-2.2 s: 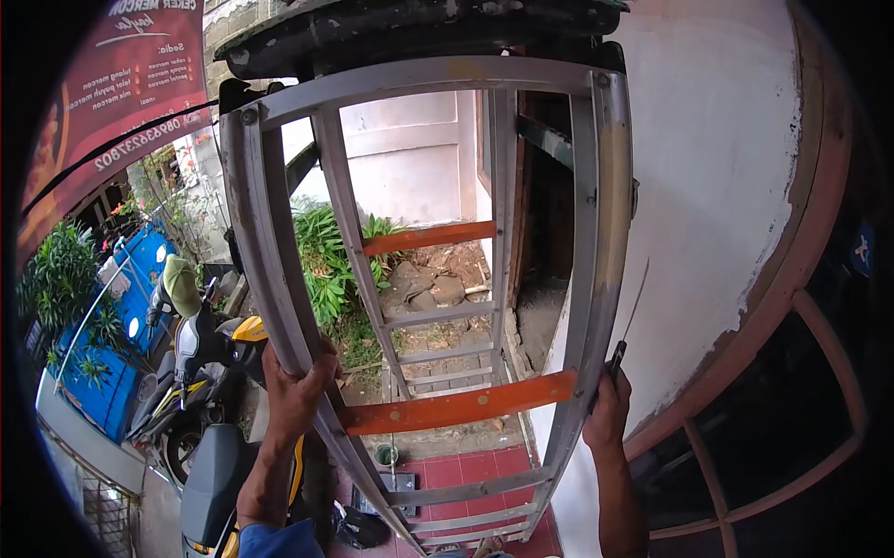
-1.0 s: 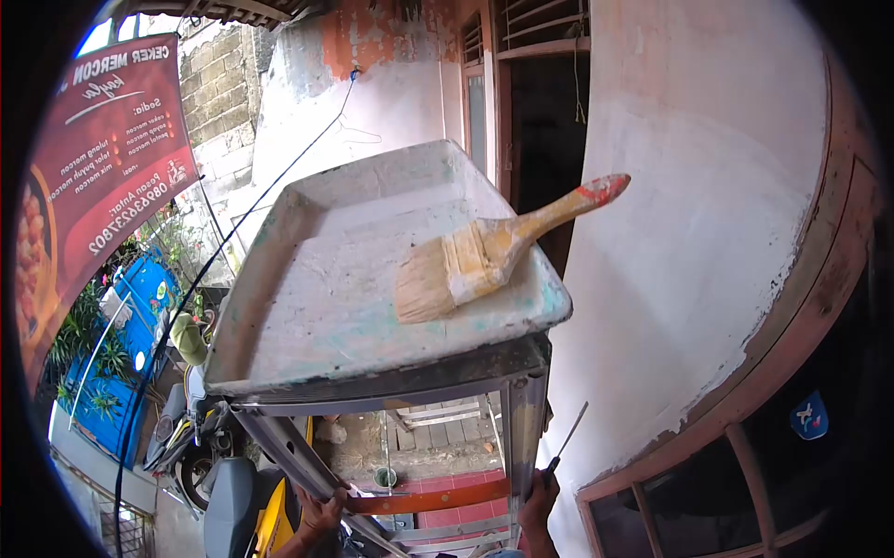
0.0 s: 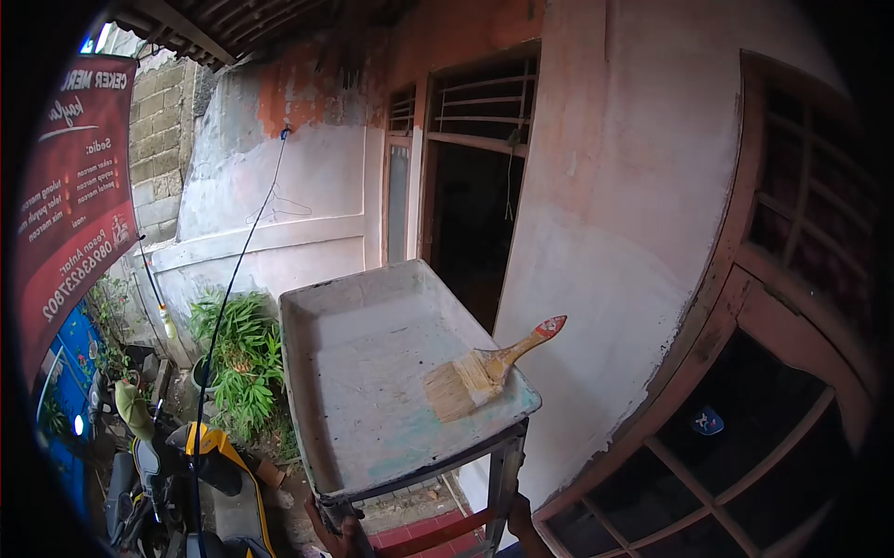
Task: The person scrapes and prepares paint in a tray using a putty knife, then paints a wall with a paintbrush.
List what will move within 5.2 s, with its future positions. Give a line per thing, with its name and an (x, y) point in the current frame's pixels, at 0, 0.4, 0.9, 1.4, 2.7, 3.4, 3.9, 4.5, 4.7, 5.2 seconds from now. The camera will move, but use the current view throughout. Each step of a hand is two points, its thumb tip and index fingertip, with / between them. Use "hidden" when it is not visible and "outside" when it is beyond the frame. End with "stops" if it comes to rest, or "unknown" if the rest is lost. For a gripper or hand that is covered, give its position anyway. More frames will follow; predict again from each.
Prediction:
black-handled putty knife: hidden hidden (518, 461) (540, 437) (434, 275) (352, 301) (356, 305) (353, 289) stops
gray paint tray: (398, 374) (398, 374) (398, 374) (398, 374) (380, 364) (376, 360) (376, 363) (369, 355) stops
left hand: (352, 509)/(332, 493) (354, 513)/(336, 501) (359, 545)/(345, 535) outside (278, 346)/(287, 364) (281, 339)/(287, 352) (281, 346)/(289, 356) (277, 329)/(280, 340) (281, 336)/(278, 346) (283, 336)/(278, 344)
right hand: (509, 493)/(501, 496) (507, 484)/(501, 486) (503, 482)/(503, 489) (536, 459)/(539, 469) (451, 268)/(448, 267) (370, 294)/(368, 295) (373, 300)/(370, 300) (371, 279)/(368, 281) (366, 281)/(363, 281) (367, 273)/(366, 275)

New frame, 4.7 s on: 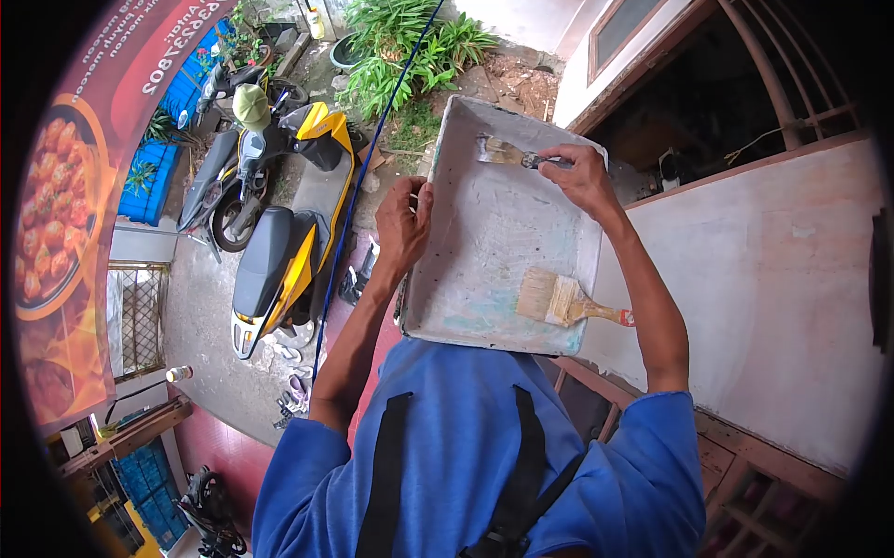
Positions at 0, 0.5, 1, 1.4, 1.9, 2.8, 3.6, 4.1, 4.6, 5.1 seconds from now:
black-handled putty knife: (525, 159) (531, 153) (592, 182) (509, 155) (578, 189) (501, 168) (489, 158) (537, 188) hidden hidden
right hand: (545, 168)/(544, 156) (552, 159)/(551, 151) (610, 190)/(609, 185) (532, 160)/(526, 153) (594, 209)/(587, 197) (524, 186)/(522, 182) (520, 177)/(514, 172) (563, 197)/(549, 186) (557, 188)/(568, 179) unknown

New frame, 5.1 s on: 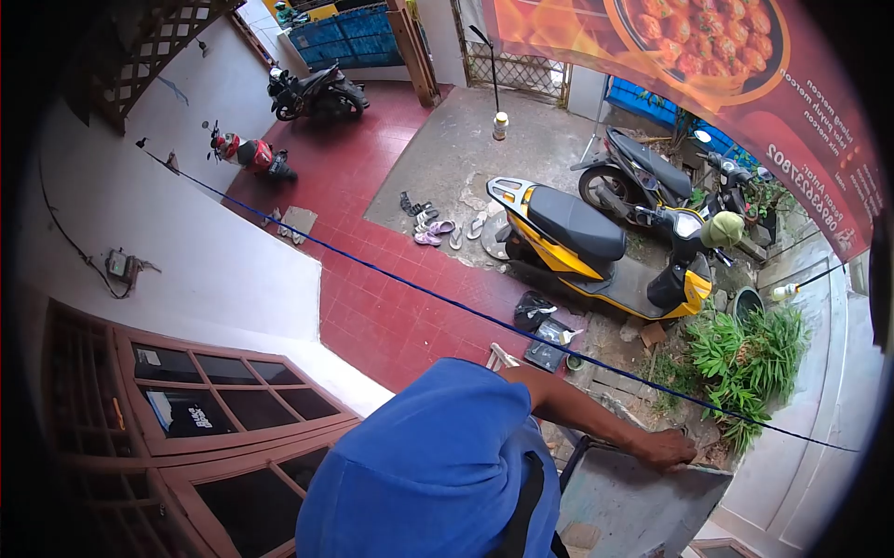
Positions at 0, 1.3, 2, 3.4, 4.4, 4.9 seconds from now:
black-handled putty knife: hidden (677, 555) (689, 547) outside outside outside

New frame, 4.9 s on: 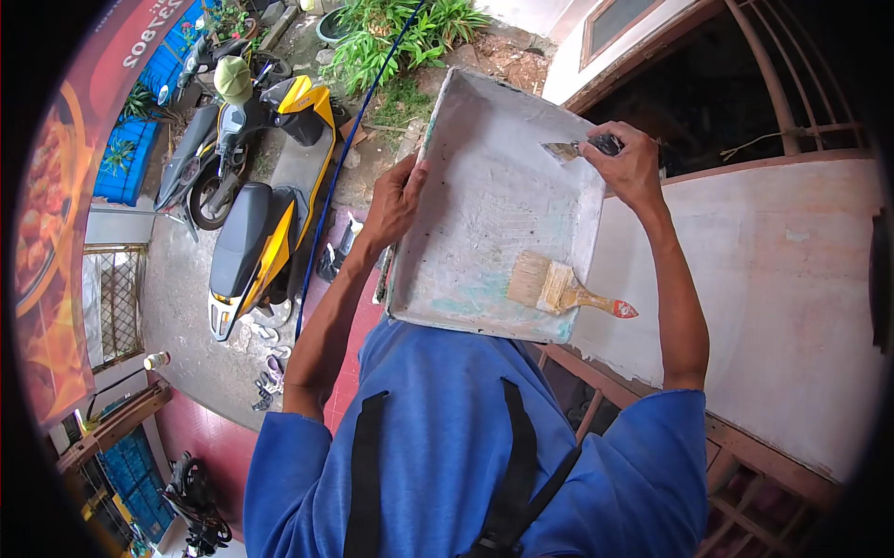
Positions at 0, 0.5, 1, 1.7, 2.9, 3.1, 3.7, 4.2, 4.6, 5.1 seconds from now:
black-handled putty knife: (581, 148) (544, 112) (551, 112) (487, 105) (555, 139) (485, 102) (594, 156) (498, 114) (573, 137) (589, 141)
right hand: (589, 143)/(597, 137) (540, 111)/(556, 117) (544, 111)/(561, 119) (483, 111)/(499, 108) (551, 130)/(563, 131) (478, 110)/(493, 105) (587, 157)/(591, 147) (502, 106)/(523, 113) (563, 125)/(576, 129) (586, 124)/(597, 133)

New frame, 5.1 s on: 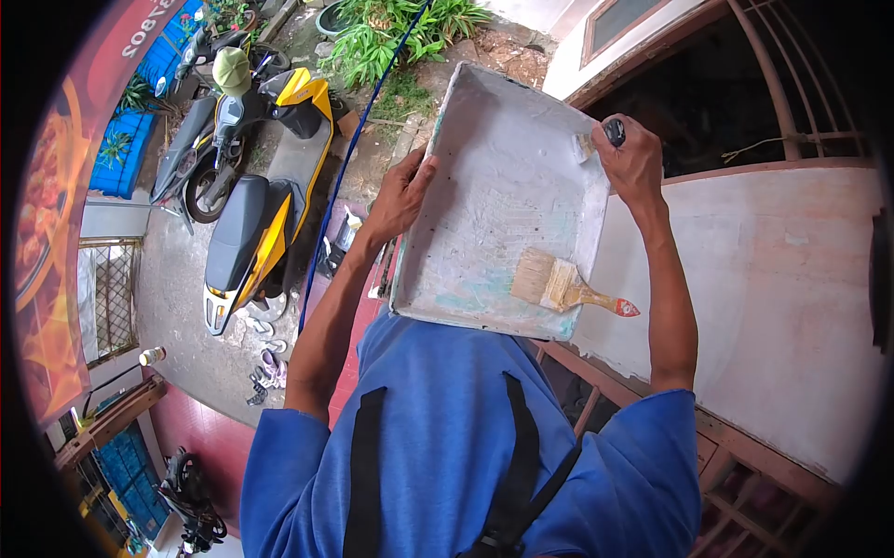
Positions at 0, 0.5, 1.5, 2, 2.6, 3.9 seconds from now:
black-handled putty knife: (596, 139) (581, 133) (605, 148) (559, 107) (520, 144) (554, 155)
right hand: (594, 123)/(604, 132) (581, 119)/(593, 129) (608, 133)/(617, 143) (552, 103)/(565, 109) (521, 152)/(526, 138) (548, 184)/(556, 165)

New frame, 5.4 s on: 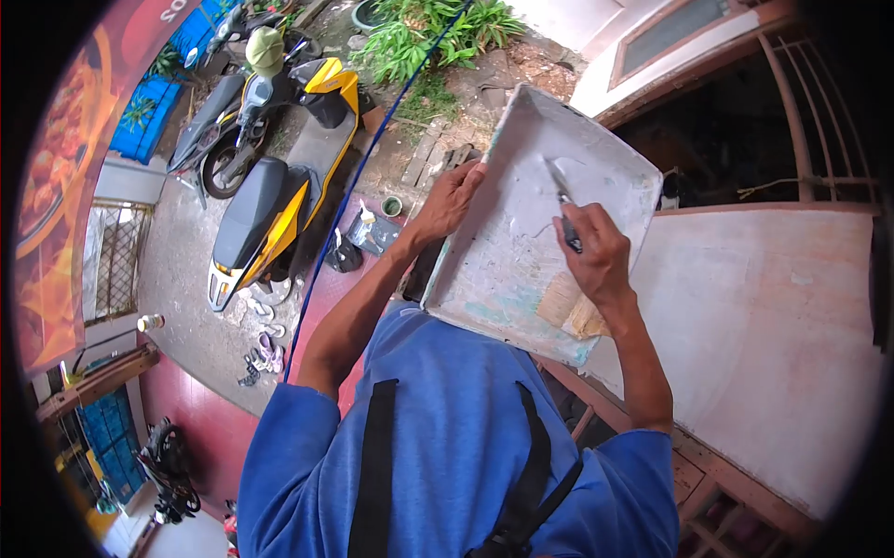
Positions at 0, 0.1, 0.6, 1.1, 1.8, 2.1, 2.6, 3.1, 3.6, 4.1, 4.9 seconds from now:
black-handled putty knife: (564, 197) (568, 182) (535, 182) (601, 218) (580, 232) (586, 252) (591, 229) (564, 186) (555, 174) (571, 186) (624, 215)
gray paint tray: (539, 227) (536, 231) (522, 241) (527, 238) (532, 243) (539, 246) (543, 250) (539, 237) (558, 231) (564, 220) (565, 207)
right hand: (562, 224)/(569, 207) (564, 208)/(569, 190) (540, 208)/(537, 190) (607, 241)/(609, 227) (589, 252)/(592, 237) (587, 260)/(595, 249) (584, 227)/(592, 219) (561, 208)/(568, 192) (553, 208)/(550, 191) (555, 221)/(560, 205) (618, 219)/(630, 215)

